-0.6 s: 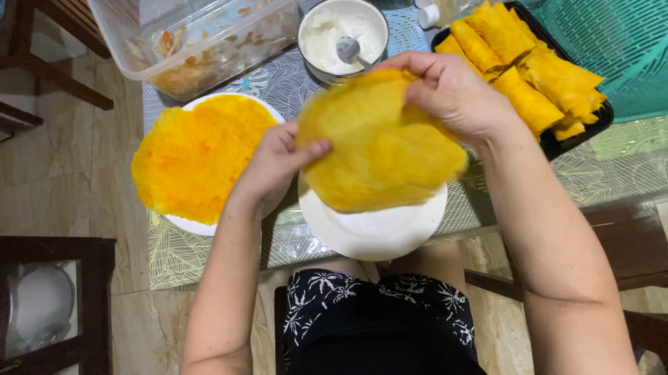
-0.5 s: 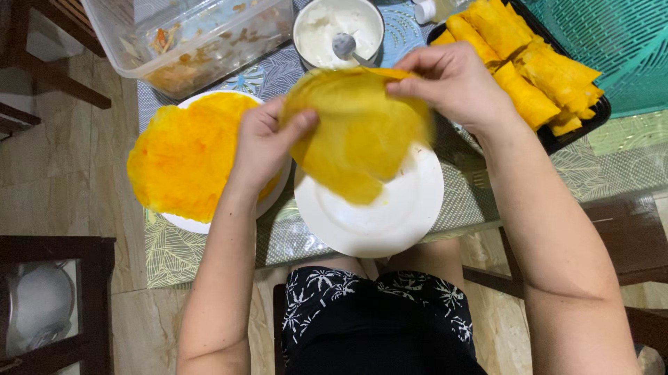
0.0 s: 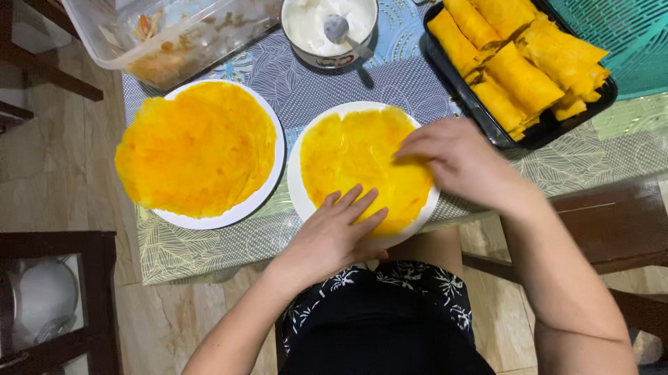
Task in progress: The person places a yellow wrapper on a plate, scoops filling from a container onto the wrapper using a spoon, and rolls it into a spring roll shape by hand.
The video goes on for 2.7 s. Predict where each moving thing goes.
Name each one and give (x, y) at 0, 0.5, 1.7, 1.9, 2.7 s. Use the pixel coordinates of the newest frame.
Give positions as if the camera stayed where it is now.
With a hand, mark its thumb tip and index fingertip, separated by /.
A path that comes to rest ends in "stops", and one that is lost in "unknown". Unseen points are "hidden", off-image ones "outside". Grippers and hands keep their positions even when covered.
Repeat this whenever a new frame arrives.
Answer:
clear plastic container of filling: (183, 27) (183, 27) (167, 68) (179, 69) (184, 77)
metal filling spoon: hidden hidden (214, 103) (208, 109) (208, 142)
left hand: (384, 261)/(385, 214) (78, 28)/(57, 19) (116, 171)/(69, 136) (130, 165)/(81, 132) (139, 168)/(90, 135)
right hand: (425, 160)/(403, 157) (336, 160)/(320, 157) (244, 83)/(244, 79) (233, 84)/(230, 87) (223, 117)/(224, 109)

